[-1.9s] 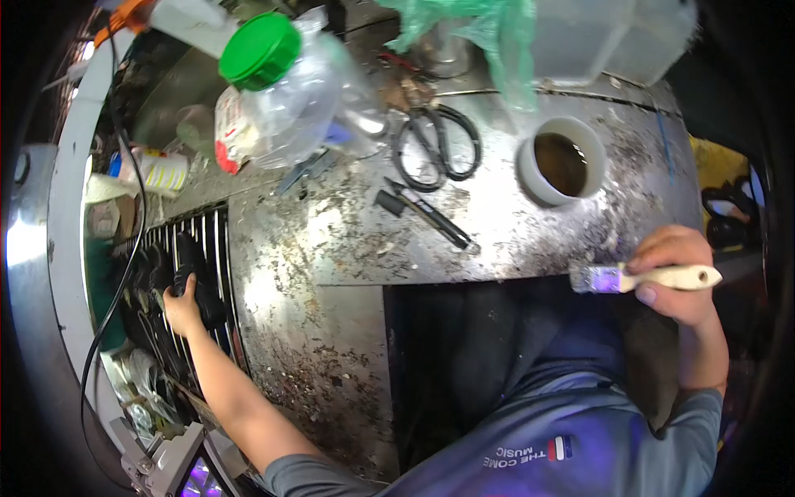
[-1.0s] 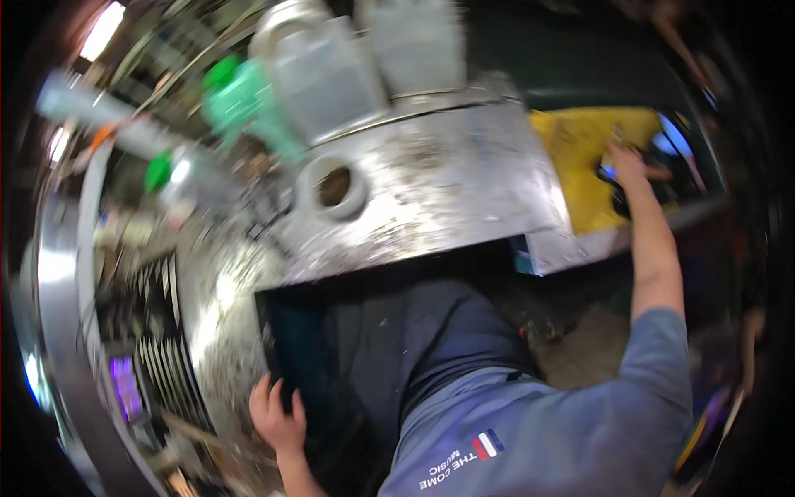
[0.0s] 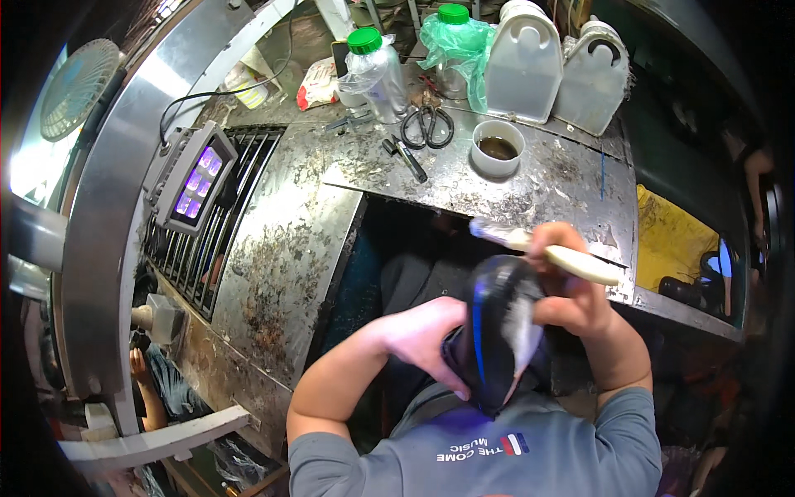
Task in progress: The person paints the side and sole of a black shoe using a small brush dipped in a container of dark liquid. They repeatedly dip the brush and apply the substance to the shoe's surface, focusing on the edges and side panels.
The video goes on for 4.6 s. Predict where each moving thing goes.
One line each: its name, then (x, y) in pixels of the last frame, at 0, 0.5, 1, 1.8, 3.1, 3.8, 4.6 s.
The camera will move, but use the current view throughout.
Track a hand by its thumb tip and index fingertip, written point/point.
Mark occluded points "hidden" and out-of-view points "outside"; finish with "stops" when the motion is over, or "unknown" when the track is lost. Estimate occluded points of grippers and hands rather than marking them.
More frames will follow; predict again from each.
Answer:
small wooden-handled brush: (547, 252) (536, 132) (527, 120) (518, 253) (513, 299) (530, 322) (543, 310)
black shoe: (499, 333) (405, 349) (378, 341) (403, 333) (402, 331) (397, 327) (392, 327)
left hand: (452, 402)/(504, 341) (400, 402)/(412, 346) (412, 379)/(400, 337) (382, 337)/(396, 324) (380, 326)/(395, 315) (369, 313)/(373, 283) (386, 342)/(374, 286)
right hand: (528, 324)/(531, 246) (520, 136)/(524, 134) (512, 126)/(514, 119) (503, 270)/(497, 248) (487, 314)/(484, 306) (497, 332)/(499, 319) (508, 313)/(504, 294)

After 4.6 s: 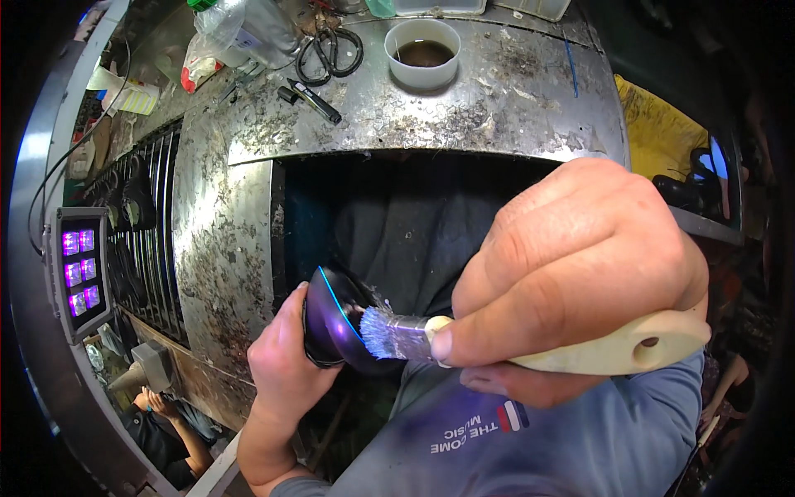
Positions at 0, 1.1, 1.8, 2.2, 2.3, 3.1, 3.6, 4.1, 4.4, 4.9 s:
small wooden-handled brush: (528, 352) (464, 291) (455, 301) (469, 111) (479, 10) (460, 15) (435, 231) (443, 294) (450, 321) (473, 339)
black shoe: (345, 323) (356, 314) (362, 320) (363, 316) (362, 317) (353, 315) (361, 316) (348, 311) stops
left hand: (347, 337)/(307, 284) (387, 380)/(376, 327) (358, 348)/(375, 309) (343, 339)/(360, 302) (339, 338)/(356, 299) (321, 331)/(338, 290) (339, 332)/(356, 291) (338, 326)/(349, 299) (327, 324)/(342, 293) (313, 316)/(328, 287)
right hand: (469, 353)/(453, 344) (409, 296)/(390, 283) (416, 313)/(408, 300) (432, 134)/(423, 102) (443, 33)/(442, 21) (434, 32)/(435, 19) (396, 254)/(381, 234) (406, 311)/(393, 303) (425, 331)/(408, 318) (444, 335)/(448, 318)

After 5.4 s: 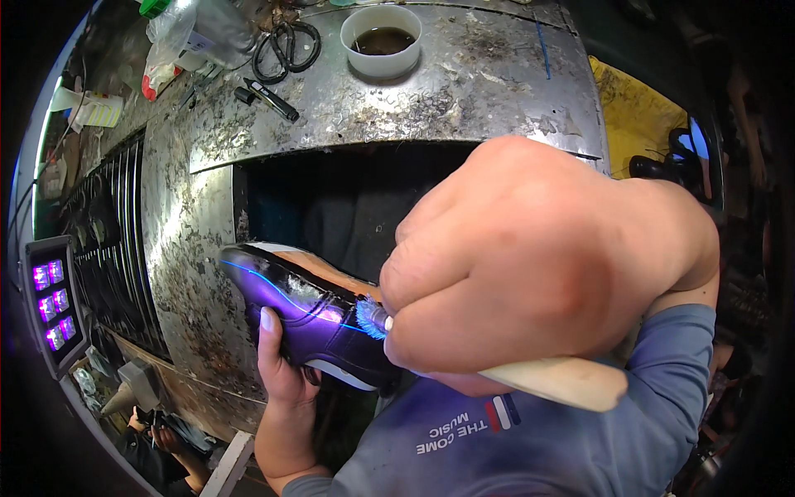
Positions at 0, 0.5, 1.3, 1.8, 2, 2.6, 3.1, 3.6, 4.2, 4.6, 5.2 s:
small wooden-handled brush: (497, 367) (541, 397) outside (379, 155) (406, 330) (413, 355) (403, 333) (411, 327) (429, 161) (449, 145) (460, 118)
black shoe: (320, 317) (334, 314) (326, 313) (325, 309) (300, 352) (293, 359) (288, 366) (295, 361) (278, 334) (130, 289) (114, 210)
left hand: (255, 314)/(290, 279) (278, 299)/(325, 260) (347, 312)/(385, 276) (350, 300)/(384, 279) (338, 311)/(355, 308) (380, 324)/(397, 307) (396, 318)/(419, 311) (389, 320)/(414, 317) (238, 336)/(278, 291) (150, 302)/(134, 297) (119, 218)/(102, 230)
right hand: (453, 356)/(452, 329) (430, 371)/(408, 353) (379, 5)/outside (331, 188)/(312, 154) (321, 341)/(313, 310) (353, 340)/(352, 304) (354, 348)/(349, 334) (373, 346)/(370, 328) (423, 197)/(395, 166) (454, 165)/(436, 138) (457, 135)/(453, 113)

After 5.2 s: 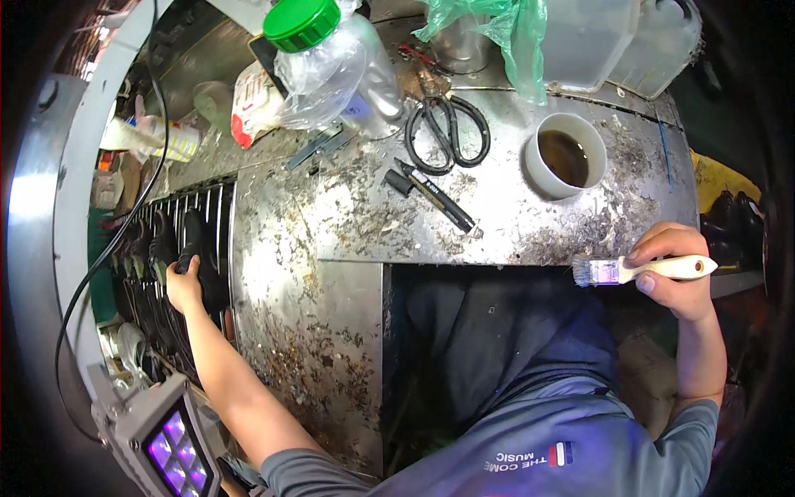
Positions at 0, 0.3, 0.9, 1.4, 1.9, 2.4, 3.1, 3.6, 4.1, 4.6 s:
small wooden-handled brush: (643, 270) (655, 283) (707, 201) (750, 205) hidden (661, 161) (609, 144) (677, 250) (616, 390) (622, 403)
black shoe: hidden (750, 239) (734, 228) (741, 217) (728, 405) (511, 420) (479, 451) (547, 461) (541, 461) (538, 458)
left hand: (196, 256)/(173, 262) (186, 268)/(160, 264) (374, 381)/(345, 363) (423, 391)/(405, 374) (590, 440)/(601, 338) (483, 457)/(491, 396) (485, 435)/(464, 411) (490, 456)/(512, 456) (494, 464)/(517, 463) (488, 461)/(512, 459)
right hand: (640, 287)/(637, 261) (643, 299)/(641, 274) (705, 217)/(705, 204) (736, 208)/(749, 195) unknown

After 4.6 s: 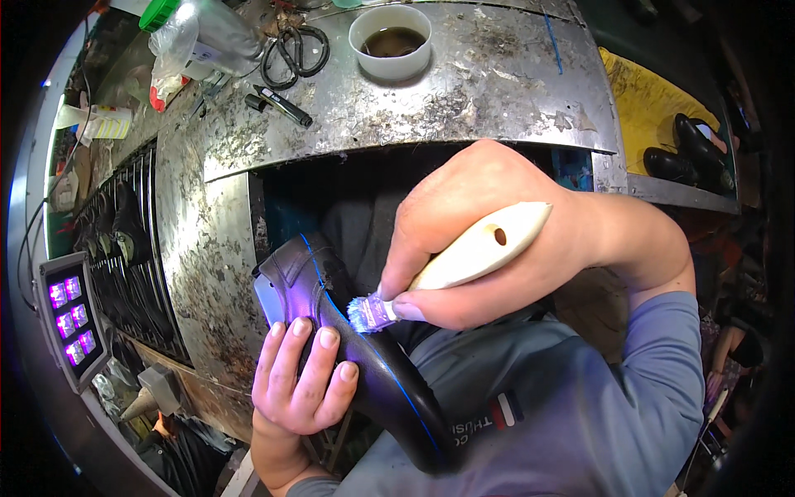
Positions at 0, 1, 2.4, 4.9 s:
small wooden-handled brush: (447, 268) (524, 343) (488, 333) (429, 42)
black shoe: (360, 350) (350, 330) (346, 303) (360, 322)
left hand: (342, 365)/(350, 357) (309, 324)/(300, 298) (399, 375)/(359, 313) (329, 337)/(345, 291)
right hand: (413, 305)/(404, 300) (477, 367)/(473, 359) (388, 335)/(360, 325) (403, 63)/(392, 36)

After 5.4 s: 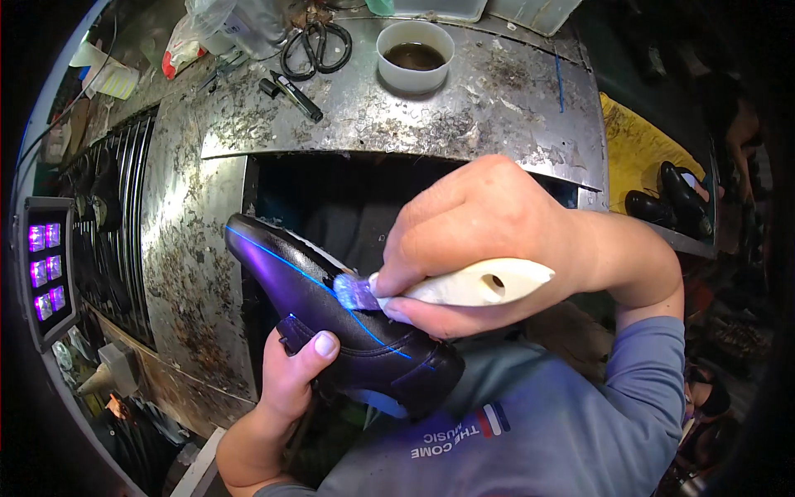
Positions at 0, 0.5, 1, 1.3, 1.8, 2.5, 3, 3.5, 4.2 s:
small wooden-handled brush: (441, 287) (461, 340) (488, 355) (510, 373) (552, 406) (435, 42) (445, 43) (458, 145) (485, 358)
black shoe: (345, 321) (330, 317) (317, 317) (313, 310) (319, 301) (349, 311) (341, 311) (338, 311) (309, 363)
left hand: (333, 338)/(353, 292) (321, 332)/(333, 293) (288, 323)/(307, 290) (273, 312)/(308, 282) (283, 298)/(325, 263) (350, 295)/(400, 282) (350, 301)/(400, 277) (346, 303)/(394, 282) (369, 305)/(393, 305)
right hand: (404, 302)/(393, 291) (432, 346)/(425, 332) (464, 358)/(482, 324) (474, 364)/(483, 319) (505, 364)/(528, 324) (430, 49)/(430, 39) (425, 44)/(425, 30) (414, 169)/(403, 136) (437, 354)/(425, 341)

